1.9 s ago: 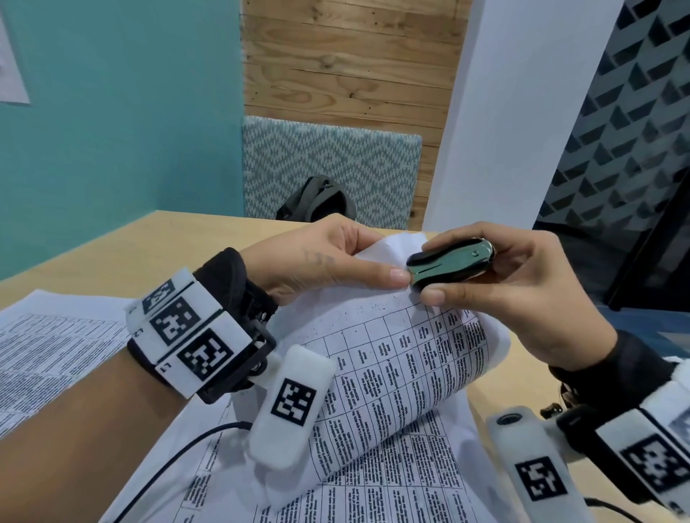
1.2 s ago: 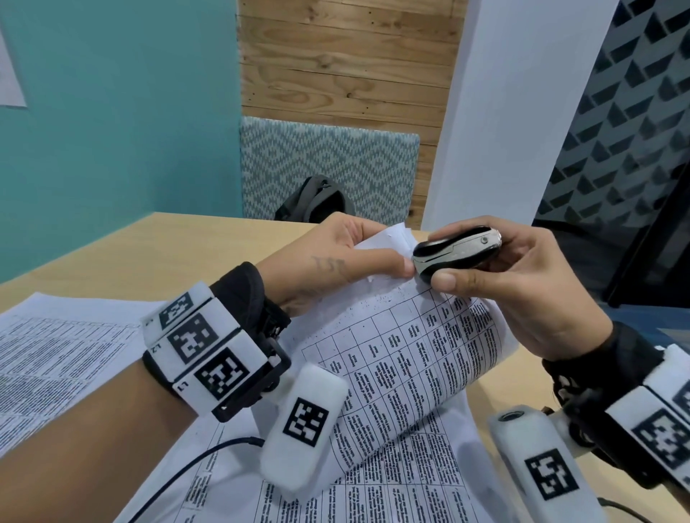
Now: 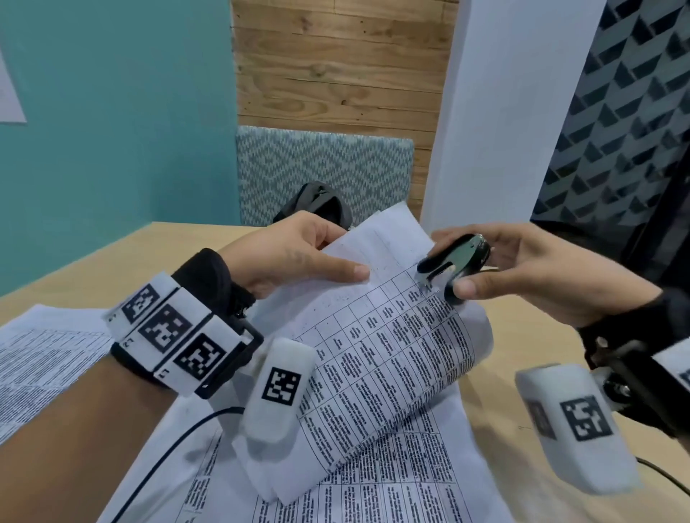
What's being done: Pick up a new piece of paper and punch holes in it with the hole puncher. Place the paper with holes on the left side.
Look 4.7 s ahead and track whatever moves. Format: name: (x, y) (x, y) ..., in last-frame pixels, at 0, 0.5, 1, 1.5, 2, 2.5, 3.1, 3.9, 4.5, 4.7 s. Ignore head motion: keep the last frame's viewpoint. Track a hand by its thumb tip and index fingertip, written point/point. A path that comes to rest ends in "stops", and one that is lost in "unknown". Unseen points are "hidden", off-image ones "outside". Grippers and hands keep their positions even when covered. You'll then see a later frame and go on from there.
small black and metal hole puncher (claw-style): (456, 262) (449, 274) (486, 216) (440, 261) (399, 395) (401, 402) (403, 405) (423, 349) (432, 241) (428, 240)
printed paper sheets with a table: (372, 356) (373, 355) (373, 280) (244, 121) outside outside stops
printed paper sheets with a table: (383, 483) (383, 483) (383, 483) (383, 483) (383, 483) (383, 483) (383, 483) (366, 474) (392, 374) hidden
left hand: (371, 278)/(375, 269) (385, 282)/(398, 253) (293, 303)/(319, 270) (159, 118)/(172, 110) outside outside (340, 369)/(343, 318) (339, 291)/(331, 282) (294, 213)/(235, 149) (284, 261)/(294, 253)
right hand: (463, 298)/(431, 265) (464, 312)/(421, 281) (499, 241)/(455, 204) (419, 283)/(412, 263) (377, 425)/(380, 398) (382, 433)/(382, 404) (387, 442)/(381, 407) (399, 371)/(411, 355) (463, 244)/(429, 231) (458, 243)/(424, 230)

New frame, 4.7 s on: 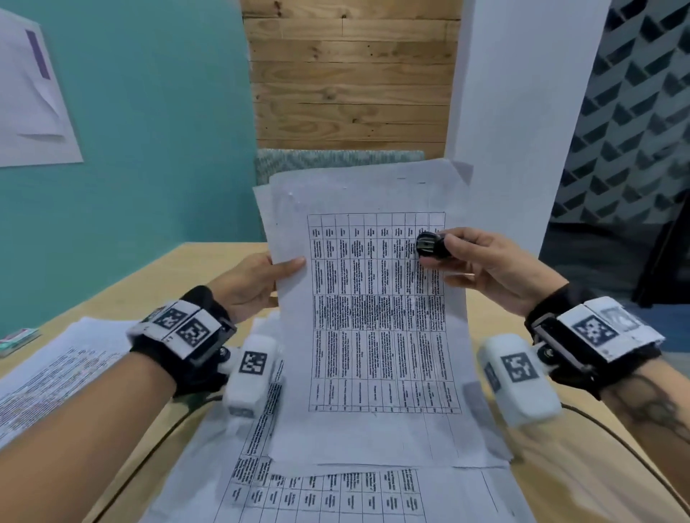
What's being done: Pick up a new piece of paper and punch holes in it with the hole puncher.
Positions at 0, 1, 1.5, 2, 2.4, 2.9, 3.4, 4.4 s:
small black and metal hole puncher (claw-style): (432, 245) (453, 315) (444, 341) (443, 219) (419, 250) (401, 263) (399, 270) (404, 268)
printed paper sheets with a table: (375, 313) (360, 331) (368, 345) (367, 336) (368, 344) (366, 349) (370, 353) (368, 355)
left hand: (308, 268)/(315, 262) (300, 268)/(303, 283) (385, 263)/(375, 260) (370, 258)/(364, 263) (376, 261)/(366, 278) (379, 256)/(366, 274) (380, 260)/(376, 276) (391, 283)/(383, 279)
right hand: (456, 245)/(430, 237) (479, 340)/(438, 311) (467, 369)/(425, 335) (431, 219)/(425, 216) (387, 270)/(398, 248) (379, 286)/(378, 244) (383, 292)/(381, 254) (379, 287)/(383, 261)

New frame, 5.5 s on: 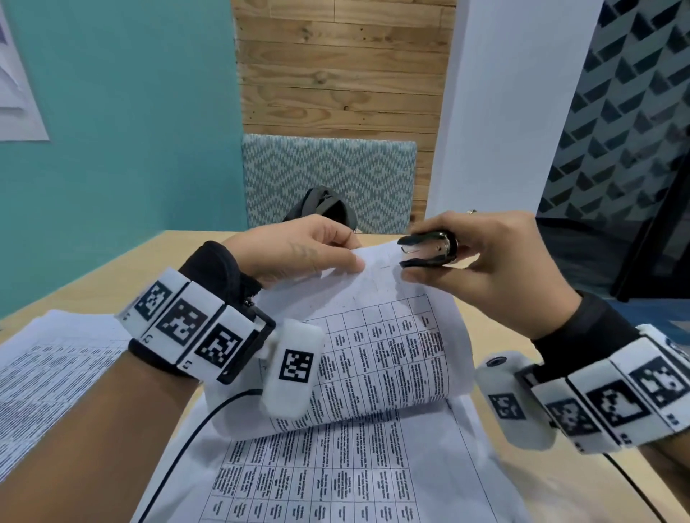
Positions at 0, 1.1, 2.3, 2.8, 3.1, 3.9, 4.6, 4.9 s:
small black and metal hole puncher (claw-style): (429, 249) (412, 275) (409, 276) (404, 285) (426, 265) (412, 278) (418, 276) (430, 262)
printed paper sheets with a table: (361, 356) (367, 362) (369, 361) (368, 365) (368, 360) (370, 367) (374, 364) (380, 362)
left hand: (366, 266)/(353, 276) (378, 277)/(386, 283) (380, 273)/(391, 280) (381, 285)/(387, 289) (385, 280)/(385, 282) (389, 285)/(395, 286) (404, 276)/(391, 285) (397, 278)/(398, 282)
right hand: (401, 271)/(406, 239) (396, 300)/(392, 260) (390, 294)/(401, 268) (379, 304)/(399, 283) (403, 294)/(405, 251) (396, 306)/(406, 275) (394, 302)/(417, 283) (392, 291)/(409, 270)

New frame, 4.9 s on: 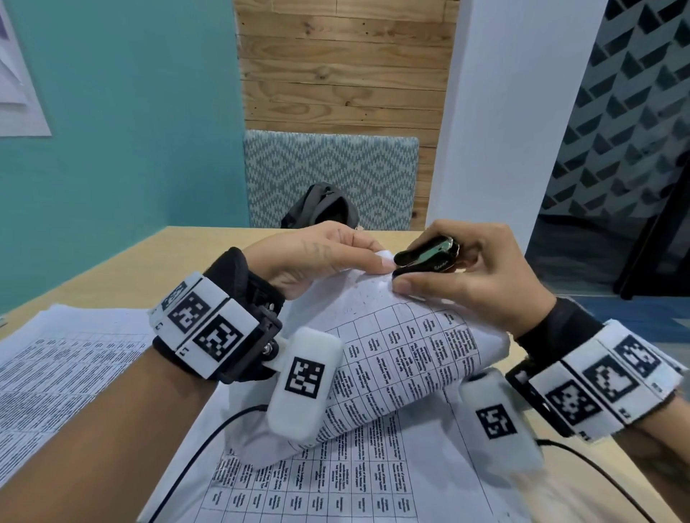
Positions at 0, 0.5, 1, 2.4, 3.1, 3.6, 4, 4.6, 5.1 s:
small black and metal hole puncher (claw-style): (428, 257) (427, 251) (469, 213) (451, 259) (465, 265) (470, 269) (462, 278) (497, 228) (469, 242)
printed paper sheets with a table: (377, 356) (374, 353) (369, 346) (375, 352) (369, 346) (368, 346) (367, 347) (366, 285) (180, 153)
left hand: (395, 272)/(396, 277) (385, 264)/(388, 267) (381, 260)/(383, 263) (404, 267)/(404, 269) (406, 259)/(383, 268) (390, 267)/(391, 262) (382, 277)/(400, 253) (282, 269)/(292, 232) (98, 92)/(112, 119)
right hand: (390, 285)/(407, 265) (401, 282)/(402, 241) (482, 179)/(445, 192) (412, 263)/(408, 271) (428, 267)/(435, 277) (416, 275)/(424, 282) (415, 283)/(417, 291) (453, 214)/(453, 216) (414, 272)/(429, 241)

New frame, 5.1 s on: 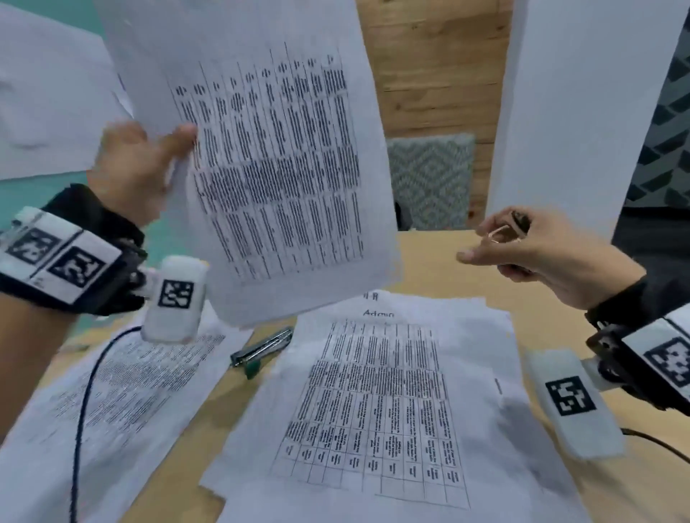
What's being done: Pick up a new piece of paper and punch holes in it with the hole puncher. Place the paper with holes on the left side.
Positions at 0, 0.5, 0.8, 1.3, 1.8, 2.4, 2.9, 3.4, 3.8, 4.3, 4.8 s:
small black and metal hole puncher (claw-style): (513, 232) (446, 334) (442, 361) (450, 364) (450, 364) (487, 258) (511, 213) (568, 187) (560, 299) (530, 322) (448, 246)
printed paper sheets with a table: (270, 167) (91, 388) (153, 334) stops
printed paper sheets marked Admin: (377, 394) (377, 394) (377, 394) (377, 394) (384, 389) (397, 327) (401, 278) (385, 179) (390, 295) (388, 331) (391, 332)
left hand: (200, 126)/(212, 146) (127, 314)/(104, 326) (147, 310)/(121, 305) (381, 338)/(383, 304) (392, 306)/(382, 294) (397, 222)/(381, 224) (337, 212)/(331, 196) (321, 161)/(338, 138) (330, 272)/(355, 274) (393, 259)/(390, 259) (391, 268)/(384, 274)
right hand: (456, 259)/(475, 233) (440, 373)/(442, 338) (445, 398)/(446, 364) (451, 414)/(454, 370) (447, 406)/(439, 371) (460, 286)/(462, 265) (474, 222)/(471, 201) (526, 236)/(510, 165) (546, 363)/(487, 299) (521, 367)/(471, 327) (417, 275)/(448, 224)

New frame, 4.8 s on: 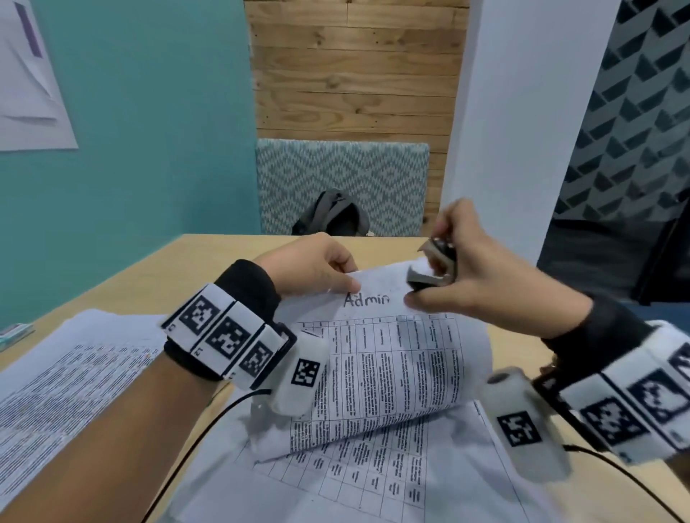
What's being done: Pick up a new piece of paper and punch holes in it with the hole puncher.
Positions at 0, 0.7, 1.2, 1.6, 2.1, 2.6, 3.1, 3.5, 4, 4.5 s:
small black and metal hole puncher (claw-style): (433, 265) (396, 286) (390, 288) (391, 291) (397, 291) (394, 296) (394, 298) (396, 303) (408, 287) (416, 276)
printed paper sheets marked Admin: (372, 361) (366, 372) (367, 377) (368, 378) (371, 382) (369, 382) (370, 381) (369, 382) (373, 379) (373, 369)
left hand: (366, 284)/(358, 290) (370, 274)/(359, 292) (365, 279)/(352, 286) (367, 278)/(365, 291) (373, 284)/(373, 296) (372, 282)/(372, 295) (373, 282)/(369, 294) (380, 308)/(379, 306) (382, 300)/(379, 302) (375, 284)/(373, 293)
right hand: (400, 295)/(433, 241) (377, 324)/(384, 277) (377, 329)/(378, 278) (377, 328)/(380, 279) (381, 320)/(388, 287) (382, 331)/(386, 288) (376, 328)/(386, 292) (383, 328)/(397, 305) (376, 318)/(395, 288) (387, 317)/(402, 269)

